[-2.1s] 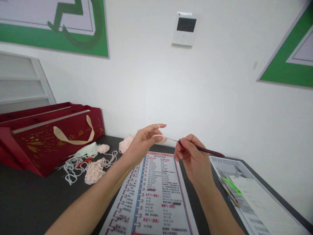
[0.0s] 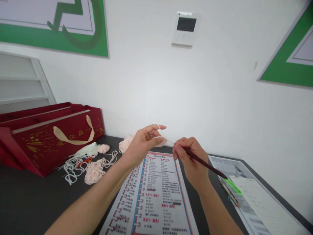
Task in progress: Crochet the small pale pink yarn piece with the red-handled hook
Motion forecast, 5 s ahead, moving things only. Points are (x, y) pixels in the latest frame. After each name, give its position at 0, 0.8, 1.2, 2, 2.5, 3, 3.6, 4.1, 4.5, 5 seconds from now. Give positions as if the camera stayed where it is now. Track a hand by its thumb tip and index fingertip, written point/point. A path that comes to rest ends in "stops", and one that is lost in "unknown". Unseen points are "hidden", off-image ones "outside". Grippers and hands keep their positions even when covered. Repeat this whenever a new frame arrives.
red-handled crochet hook: (197, 158) (175, 163) (194, 157) (190, 153) (193, 156) (196, 155) (199, 155) (198, 150) (203, 158) (192, 182)
small pale pink crochet piece: (161, 142) (165, 143) (161, 141) (164, 146) (157, 143) (152, 148) (154, 150) (165, 144) (165, 145) (168, 149)
left hand: (166, 138)/(166, 128) (169, 139)/(168, 128) (165, 139)/(168, 128) (172, 144)/(172, 128) (162, 139)/(166, 128) (156, 146)/(166, 139) (158, 148)/(166, 143) (170, 142)/(170, 131) (170, 140)/(169, 131) (177, 145)/(173, 128)
right hand: (176, 146)/(178, 149) (168, 149)/(164, 150) (176, 146)/(176, 150) (173, 143)/(175, 148) (175, 146)/(176, 147) (178, 150)/(180, 152) (180, 151)/(183, 154) (181, 141)/(183, 145) (182, 146)/(184, 151) (176, 157)/(174, 160)

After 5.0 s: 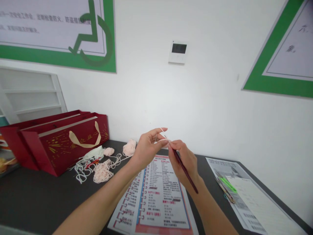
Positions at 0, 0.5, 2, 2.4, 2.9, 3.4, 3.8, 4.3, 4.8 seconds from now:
red-handled crochet hook: (181, 164) (192, 149) (184, 137) (176, 152) (191, 142) (191, 141) (191, 138) (194, 146) (192, 147)
small pale pink crochet piece: (165, 144) (172, 134) (165, 137) (165, 135) (159, 137) (156, 141) (165, 137) (164, 136) (164, 133)
left hand: (171, 140)/(169, 129) (178, 131)/(175, 119) (167, 135)/(169, 124) (170, 132)/(170, 123) (164, 132)/(167, 125) (161, 137)/(167, 132) (169, 134)/(170, 127) (168, 132)/(168, 125) (167, 131)/(167, 122)
right hand: (171, 149)/(169, 150) (177, 138)/(178, 136) (175, 132)/(179, 138) (168, 140)/(169, 140) (176, 137)/(177, 137) (178, 140)/(181, 140) (179, 133)/(183, 138) (177, 137)/(178, 140) (175, 137)/(177, 140)

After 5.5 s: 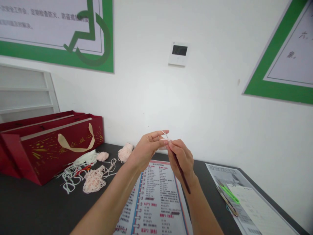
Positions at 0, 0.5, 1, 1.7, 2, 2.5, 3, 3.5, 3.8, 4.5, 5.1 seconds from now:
red-handled crochet hook: (179, 166) (192, 154) (194, 160) (189, 157) (196, 153) (199, 158) (194, 150) (194, 150) (198, 154) (185, 161) (175, 166)
small pale pink crochet piece: (164, 144) (160, 138) (159, 140) (165, 143) (162, 143) (157, 149) (160, 151) (165, 146) (163, 144) (165, 147) (163, 142)
left hand: (170, 140)/(170, 131) (163, 136)/(163, 126) (164, 138)/(166, 133) (170, 138)/(170, 129) (165, 137)/(167, 130) (161, 144)/(166, 137) (165, 147)/(170, 142) (168, 142)/(169, 135) (167, 141)/(168, 133) (171, 144)/(170, 133) (169, 139)/(169, 130)
right hand: (168, 149)/(164, 149) (176, 142)/(177, 148) (175, 150)/(177, 152) (173, 146)/(175, 146) (179, 146)/(181, 146) (180, 153)/(183, 153) (182, 147)/(186, 150) (180, 144)/(184, 148) (179, 145)/(182, 148) (169, 147)/(169, 150) (166, 149)/(163, 149)

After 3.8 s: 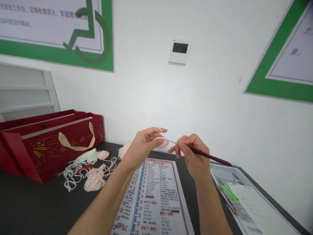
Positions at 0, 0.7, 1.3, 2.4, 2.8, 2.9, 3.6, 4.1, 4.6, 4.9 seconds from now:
red-handled crochet hook: (199, 152) (186, 159) (175, 164) (202, 120) (197, 52) (198, 60) (184, 145) (196, 162) (202, 151) (202, 163)
small pale pink crochet piece: (163, 143) (165, 145) (163, 141) (168, 131) (161, 88) (161, 91) (157, 131) (169, 142) (167, 143) (166, 144)
loose tangle of pale pink yarn: (95, 178) (95, 178) (95, 178) (95, 178) (102, 175) (103, 174) (115, 168) stops
left hand: (167, 139)/(168, 132) (171, 142)/(170, 132) (169, 138)/(169, 129) (168, 120)/(168, 121) (160, 76)/(163, 73) (158, 78)/(160, 77) (162, 124)/(161, 124) (175, 138)/(174, 126) (171, 139)/(172, 128) (170, 142)/(172, 131)
right hand: (179, 143)/(182, 147) (169, 146)/(169, 148) (167, 147)/(163, 147) unknown

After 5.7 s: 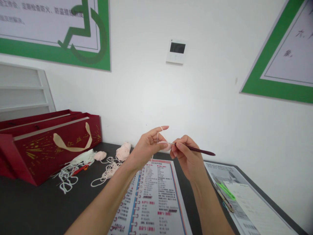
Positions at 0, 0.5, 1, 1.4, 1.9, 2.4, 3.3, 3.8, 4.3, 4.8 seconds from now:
red-handled crochet hook: (191, 148) (193, 156) (198, 155) (197, 156) (196, 157) (193, 148) (197, 157) (189, 170) (175, 168) (194, 151)
small pale pink crochet piece: (166, 148) (165, 147) (159, 151) (158, 151) (155, 152) (165, 147) (162, 144) (163, 142) (163, 146) (161, 141)
left hand: (171, 144)/(170, 127) (170, 141)/(170, 130) (164, 145)/(168, 133) (161, 146)/(167, 134) (160, 146)/(167, 136) (168, 143)/(170, 132) (166, 139)/(166, 129) (168, 140)/(168, 128) (170, 142)/(169, 131) (165, 138)/(166, 126)
right hand: (177, 143)/(180, 149) (176, 148)/(176, 148) (180, 151)/(181, 151) (178, 151)/(180, 151) (179, 155)/(181, 154) (181, 144)/(183, 148) (178, 146)/(179, 150) (172, 150)/(171, 153) (167, 152)/(161, 151) (179, 142)/(180, 150)

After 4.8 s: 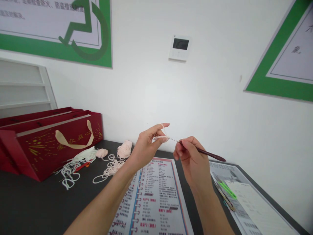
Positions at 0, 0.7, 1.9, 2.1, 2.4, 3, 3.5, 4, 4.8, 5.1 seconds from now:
red-handled crochet hook: (198, 149) (191, 149) (199, 154) (196, 154) (196, 154) (196, 149) (200, 150) (198, 161) (180, 167) (196, 150)
small pale pink crochet piece: (163, 139) (166, 144) (158, 149) (158, 147) (157, 148) (162, 151) (166, 145) (165, 142) (162, 140) (163, 140)
left hand: (168, 136)/(169, 125) (173, 142)/(173, 127) (164, 145)/(171, 136) (162, 142)/(168, 133) (162, 144)/(169, 135) (167, 148)/(172, 139) (171, 142)/(171, 131) (170, 139)/(169, 129) (168, 137)/(167, 125) (168, 138)/(169, 128)
right hand: (182, 140)/(183, 149) (176, 142)/(178, 146) (180, 150)/(183, 151) (177, 148)/(180, 147) (178, 150)/(180, 150) (184, 146)/(187, 149) (184, 143)/(186, 148) (178, 147)/(178, 151) (169, 150)/(166, 152) (180, 141)/(181, 149)

